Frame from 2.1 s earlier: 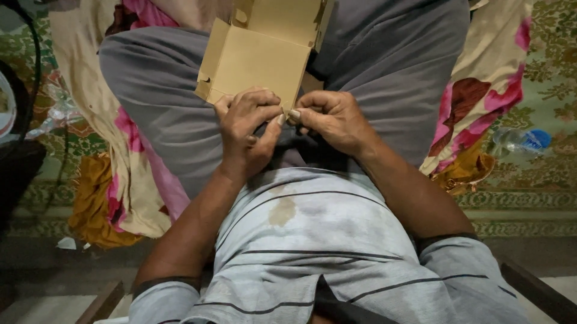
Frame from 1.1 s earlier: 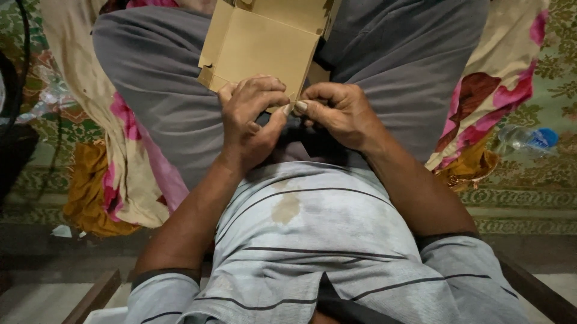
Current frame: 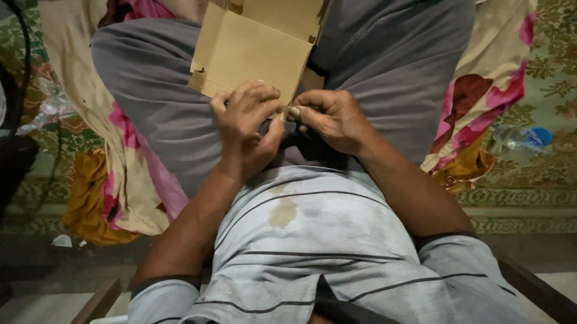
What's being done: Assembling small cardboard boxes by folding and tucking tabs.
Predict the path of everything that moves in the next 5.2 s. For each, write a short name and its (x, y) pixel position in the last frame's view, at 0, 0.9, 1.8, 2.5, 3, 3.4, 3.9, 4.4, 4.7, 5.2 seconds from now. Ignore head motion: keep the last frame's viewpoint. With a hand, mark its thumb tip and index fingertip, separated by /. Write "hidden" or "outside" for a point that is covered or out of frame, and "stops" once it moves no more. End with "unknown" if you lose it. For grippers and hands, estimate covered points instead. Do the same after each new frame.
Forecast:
brown cardboard clamshell box: (268, 31) (281, 28) (287, 21) (284, 15) stops
left hand: (283, 112)/(285, 111) (309, 94)/(314, 94) (309, 83)/(317, 84) (321, 79)/(322, 81) (329, 69)/(330, 75) (326, 76)/(330, 73) (324, 77)/(329, 76) stops
right hand: (298, 111)/(293, 112) (302, 112)/(319, 69) (323, 97)/(328, 63) (328, 88)/(334, 87) (333, 85)/(340, 87) (337, 76)/(343, 78) (338, 75)/(342, 85) (335, 73)/(341, 81) (336, 74)/(341, 82) (339, 78)/(339, 74)

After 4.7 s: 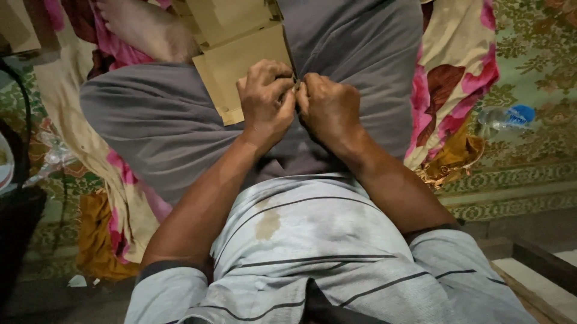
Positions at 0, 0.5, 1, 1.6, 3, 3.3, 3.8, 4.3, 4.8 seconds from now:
brown cardboard clamshell box: (244, 40) (242, 41) (241, 41) (241, 42) (234, 24) (235, 24) (238, 27) (286, 45) (287, 41)
left hand: (292, 92)/(296, 88) (291, 91)/(295, 85) (291, 91)/(295, 87) (289, 89)/(288, 86) (224, 83)/(225, 76) (222, 87)/(225, 77) (219, 79)/(214, 67) (218, 76)/(215, 65) (249, 87)/(248, 102)
right hand: (305, 85)/(310, 92) (306, 89)/(307, 85) (301, 86)/(306, 88) (301, 85)/(306, 88) (312, 77)/(308, 71) (299, 56)/(307, 59) (305, 59)/(317, 62) (355, 79)/(363, 90) (352, 79)/(358, 88)

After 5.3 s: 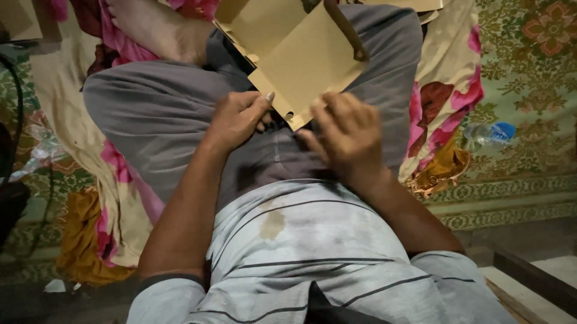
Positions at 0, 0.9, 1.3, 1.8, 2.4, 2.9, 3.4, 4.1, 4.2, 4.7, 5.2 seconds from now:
brown cardboard clamshell box: (290, 38) (286, 35) (286, 35) (282, 36) (281, 36) (278, 37) (282, 37) (261, 36) (263, 43) (263, 54) (256, 50)
left hand: (266, 98)/(270, 116) (273, 105)/(274, 120) (287, 109)/(286, 114) (280, 102)/(279, 114) (282, 104)/(280, 116) (280, 105)/(282, 116) (259, 99)/(270, 75) (281, 87)/(281, 88) (291, 83)/(291, 87) (298, 92)/(296, 96) (291, 92)/(290, 96)
right hand: (300, 127)/(312, 102) (305, 104)/(304, 102) (301, 109)/(301, 107) (301, 110)/(306, 112) (290, 99)/(296, 107) (297, 99)/(303, 103) (319, 99)/(321, 99) (336, 80)/(352, 60) (329, 87)/(344, 70) (304, 79)/(330, 75) (302, 77)/(322, 75)

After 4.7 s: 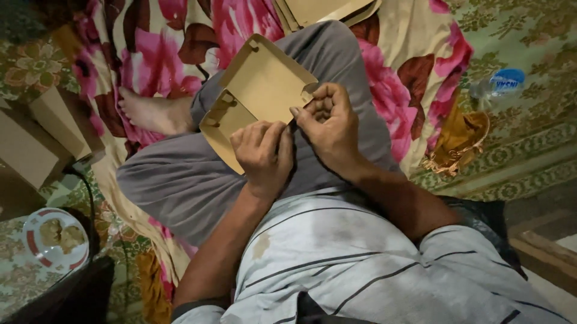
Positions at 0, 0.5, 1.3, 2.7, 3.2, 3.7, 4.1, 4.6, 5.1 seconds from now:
brown cardboard clamshell box: (251, 104) (244, 104) (223, 105) (228, 107) (227, 107) (227, 106) (228, 106) (229, 108) (222, 111)
left hand: (287, 122)/(287, 126) (281, 125)/(280, 129) (240, 115)/(244, 111) (235, 119)/(240, 116) (245, 125)/(249, 122) (247, 127)/(251, 124) (251, 129)/(253, 125) (257, 134)/(256, 133) (254, 139)/(249, 132)
right hand: (294, 108)/(316, 95) (292, 106)/(309, 97) (264, 124)/(258, 103) (264, 129)/(264, 101) (264, 124)/(264, 121) (265, 124)/(264, 123) (266, 123)/(268, 126) (270, 127)/(271, 128) (266, 132)/(267, 133)

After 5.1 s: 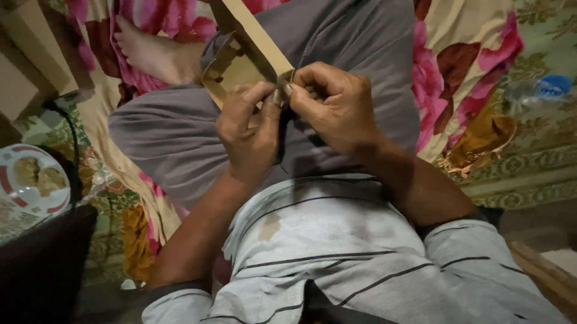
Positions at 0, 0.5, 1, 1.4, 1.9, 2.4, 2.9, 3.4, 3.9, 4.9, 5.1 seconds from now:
brown cardboard clamshell box: (245, 59) (228, 67) (224, 71) (224, 73) (222, 71) (241, 73) (263, 71) (258, 78) (255, 79) (260, 78) (262, 79)
left hand: (275, 99)/(273, 90) (259, 98)/(274, 106) (265, 106)/(269, 104) (270, 107)/(272, 107) (260, 100)/(268, 106) (287, 108)/(292, 108) (304, 114)/(307, 111) (310, 112)/(315, 103) (312, 106)/(314, 107) (313, 104)/(313, 93) (322, 106)/(325, 90)
right hand: (291, 92)/(293, 94) (283, 95)/(288, 106) (279, 100)/(287, 110) (284, 105)/(292, 111) (282, 101)/(286, 107) (320, 81)/(314, 56) (301, 94)/(293, 82) (330, 113)/(312, 98) (317, 105)/(317, 96) (332, 96)/(340, 88) (331, 94)/(340, 87)

